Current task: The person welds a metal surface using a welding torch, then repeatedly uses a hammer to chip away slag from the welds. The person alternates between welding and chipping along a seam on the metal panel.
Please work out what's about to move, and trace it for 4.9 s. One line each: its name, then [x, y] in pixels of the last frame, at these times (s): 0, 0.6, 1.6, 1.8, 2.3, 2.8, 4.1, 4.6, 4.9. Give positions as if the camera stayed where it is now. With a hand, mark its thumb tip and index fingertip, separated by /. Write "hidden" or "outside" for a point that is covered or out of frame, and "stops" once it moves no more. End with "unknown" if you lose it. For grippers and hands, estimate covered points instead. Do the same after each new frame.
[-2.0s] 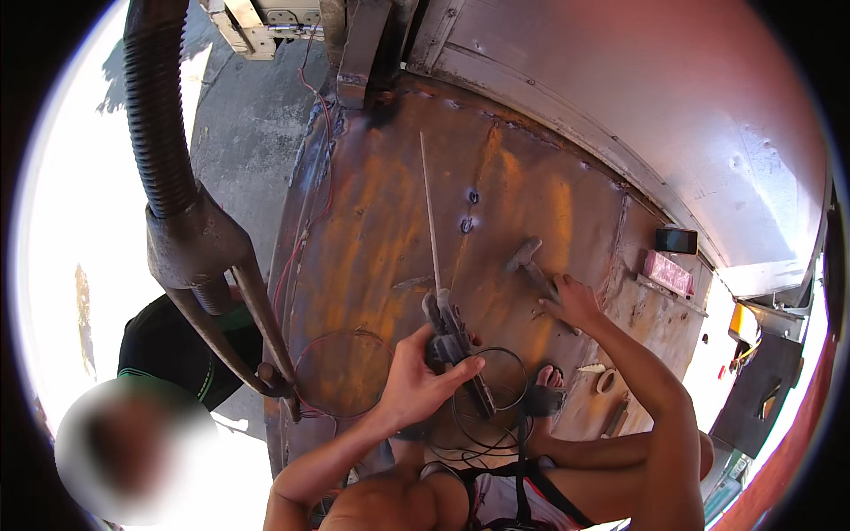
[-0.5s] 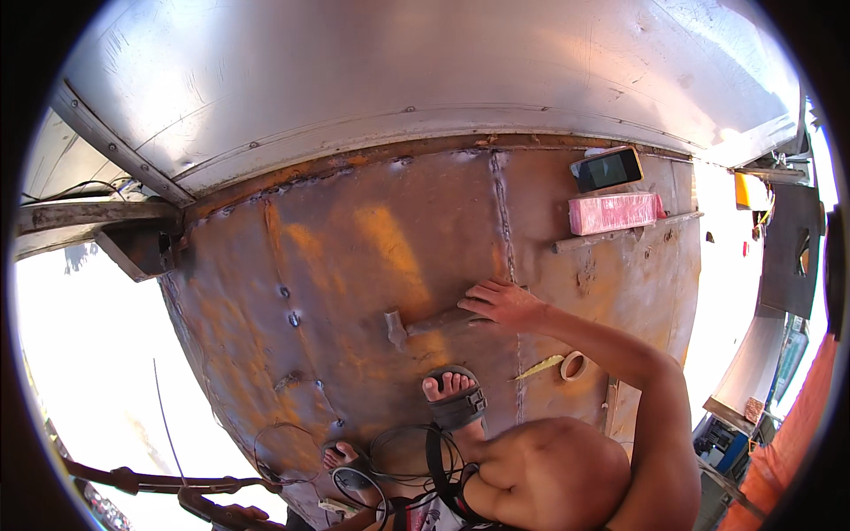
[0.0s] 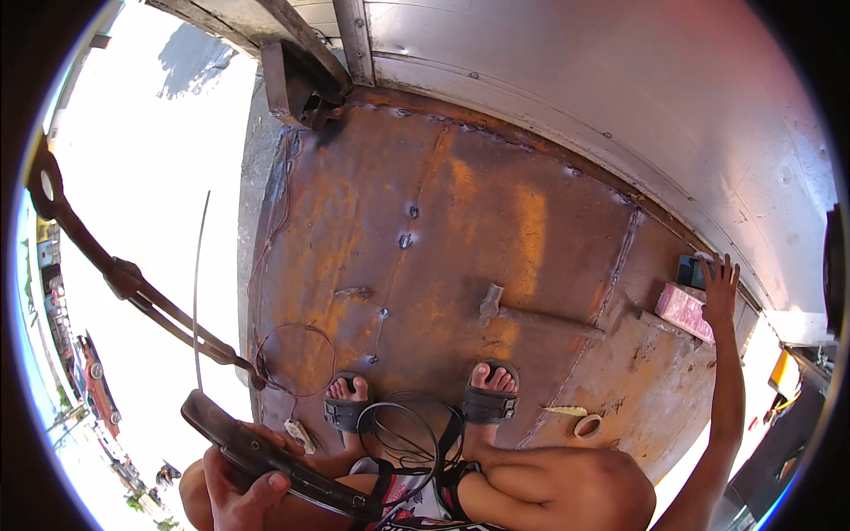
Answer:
black welding electrode holder with rod: [259, 458] [274, 453] [274, 474] [276, 475] [275, 479] [276, 479] [274, 478] [278, 476] [288, 482]
smartphone in a yellowish case: [692, 271] [692, 271] [530, 311] [532, 307] [531, 307] [533, 307] [532, 311] [513, 312] [506, 319]
left hand: [265, 471]/[269, 433] [287, 463]/[281, 434] [272, 476]/[262, 441] [268, 477]/[259, 444] [273, 484]/[259, 445] [268, 484]/[255, 447] [272, 488]/[262, 446] [257, 462]/[267, 459] [262, 485]/[276, 469]
right hand: [699, 288]/[702, 266] [712, 276]/[711, 245] [566, 341]/[536, 326] [563, 343]/[534, 327] [559, 349]/[535, 330] [556, 351]/[540, 326] [518, 327]/[547, 281] [550, 310]/[517, 267] [526, 325]/[508, 281]

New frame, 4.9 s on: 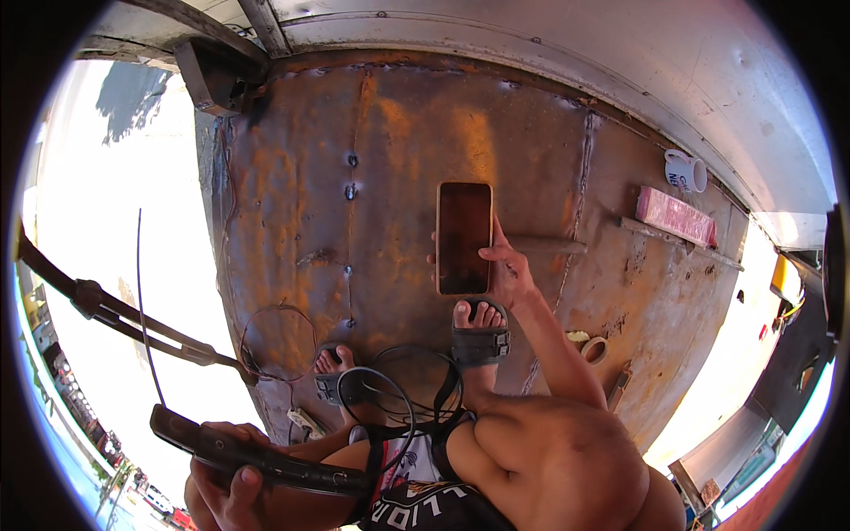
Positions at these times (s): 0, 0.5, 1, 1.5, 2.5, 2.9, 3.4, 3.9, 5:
black welding electrode holder with rod: [252, 459] [248, 445] [252, 436] [419, 300] [261, 354] [255, 350] [222, 301] [242, 303] [304, 337]
metal hammer: [525, 244] [525, 244] [525, 244] [525, 244] [453, 220] [378, 184] [355, 177] [368, 178] [436, 208]
smartphone in a yellowish case: [465, 239] [525, 219] [675, 223] [700, 213] [681, 223] stops
left hand: [223, 465]/[240, 448] [252, 425]/[256, 434] [282, 439]/[261, 403] [449, 300]/[430, 287] [273, 359]/[273, 353] [264, 356]/[266, 347] [224, 308]/[238, 290] [244, 312]/[256, 293] [303, 354]/[325, 327]
right hand: [490, 244]/[463, 204] [555, 213]/[516, 199] [700, 222]/[700, 223] [667, 213]/[670, 202] [503, 227]/[509, 212] [405, 185]/[426, 190] [390, 196]/[415, 197] [402, 199]/[424, 193] [308, 375]/[327, 319]

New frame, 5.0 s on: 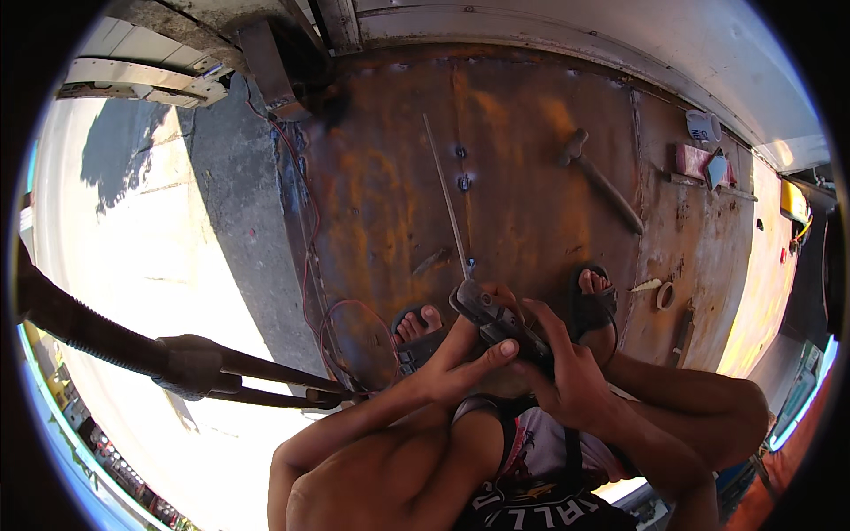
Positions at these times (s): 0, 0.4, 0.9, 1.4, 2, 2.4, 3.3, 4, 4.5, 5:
black welding electrode holder with rod: [502, 327] [485, 335] stops
left hand: [514, 343]/[516, 312] [479, 351]/[482, 343] [474, 345]/[477, 341] [474, 342]/[481, 338] stops
right hand: [515, 364]/[529, 300] [496, 373]/[506, 315] [491, 372]/[500, 317] stops

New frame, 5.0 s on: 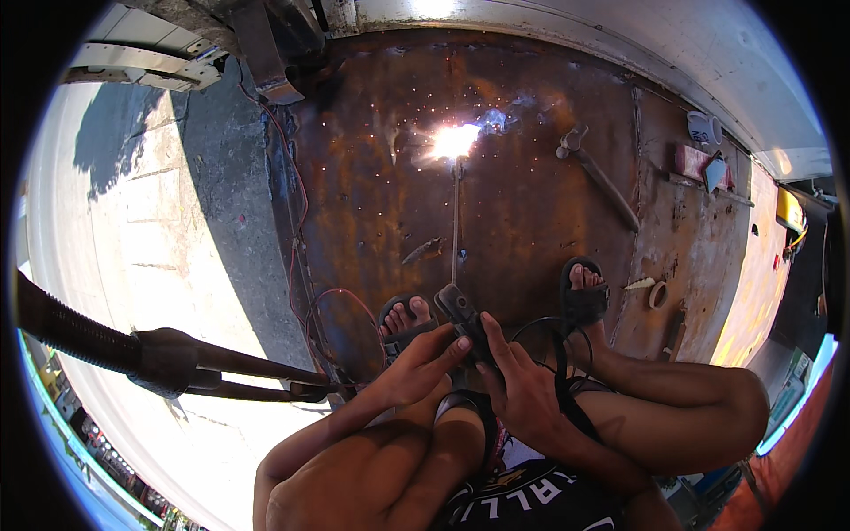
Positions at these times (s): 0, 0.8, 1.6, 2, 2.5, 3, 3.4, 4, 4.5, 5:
black welding electrode holder with rod: [470, 332] [419, 305] [430, 309] [426, 309] [426, 303] [426, 302] [436, 297] [440, 302] [434, 299] [432, 297]
metal hammer: [596, 177] [596, 177] [544, 129] [496, 116] [494, 117] [496, 111] [502, 121] [521, 71] [483, 89] [490, 143]
left hand: [466, 340]/[477, 336] [448, 317]/[438, 296] [456, 316]/[434, 297] [449, 315]/[432, 304] [450, 309]/[430, 297] [451, 308]/[431, 296] [461, 303]/[442, 292] [469, 312]/[447, 289] [463, 305]/[441, 291] [462, 298]/[440, 282]
right hand: [481, 369]/[491, 314] [482, 314]/[481, 250] [550, 163]/[551, 162] [520, 146]/[525, 135] [516, 143]/[523, 133] [518, 139]/[522, 120] [534, 139]/[539, 126] [537, 108]/[549, 119] [508, 117]/[523, 119] [511, 141]/[526, 139]

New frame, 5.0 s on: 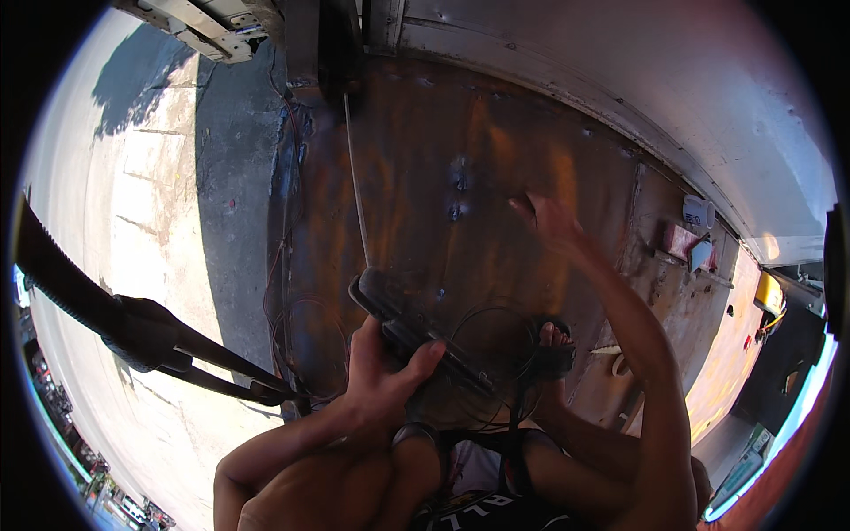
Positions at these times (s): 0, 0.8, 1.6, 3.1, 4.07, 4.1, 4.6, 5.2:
black welding electrode holder with rod: [410, 331] [422, 339] [413, 344] [422, 347] stops
metal hammer: [494, 194] [538, 174] [584, 221] stops
left hand: [440, 338]/[421, 318] [445, 354]/[429, 328] [438, 344]/[425, 329] [441, 354]/[428, 349] stops
right hand: [514, 195]/[528, 196] [539, 202]/[544, 205] [579, 224]/[593, 209] [427, 383]/[437, 362] [423, 393]/[434, 375] [423, 393]/[433, 376] [423, 386]/[432, 374] [424, 385]/[434, 376]

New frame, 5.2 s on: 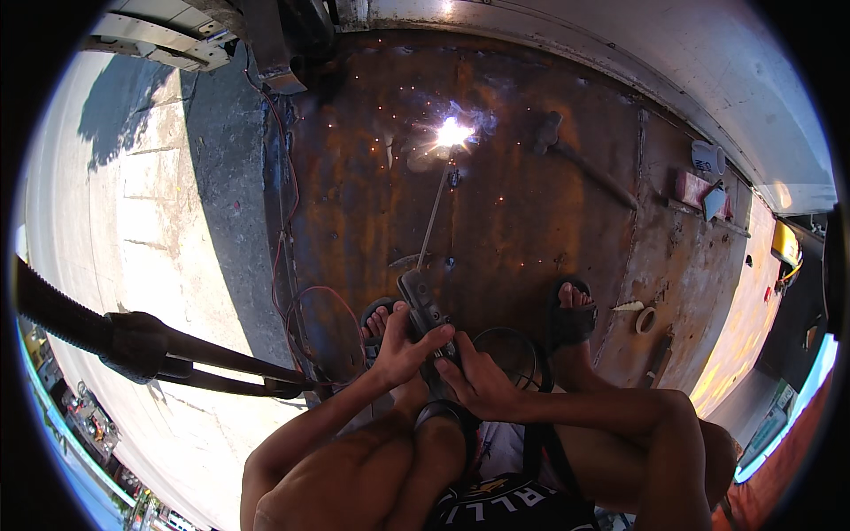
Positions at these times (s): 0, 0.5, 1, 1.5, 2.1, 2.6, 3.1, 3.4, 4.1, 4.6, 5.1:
black welding electrode holder with rod: [432, 325] [431, 327] [431, 327] [432, 326] [427, 327] [404, 310] [391, 301] [393, 299] stops
metal hammer: [584, 165] [584, 165] [584, 165] [584, 165] [584, 165] [584, 165] [526, 106] [509, 128] [502, 84] [519, 57] [503, 84]
left hand: [450, 328]/[435, 323] [449, 329]/[438, 323] [448, 328]/[437, 323] [450, 328]/[439, 323] [447, 330]/[437, 318] [424, 307]/[411, 308] [409, 296]/[399, 302] [416, 289]/[400, 290] stops
right hand: [439, 360]/[450, 349] [439, 362]/[447, 348] [439, 363]/[448, 350] [441, 362]/[448, 351] [445, 370]/[452, 338] [587, 175]/[599, 157] [547, 158]/[541, 154] [534, 143]/[545, 138] [518, 131]/[527, 130] [527, 99]/[533, 109] [511, 127]/[523, 113]

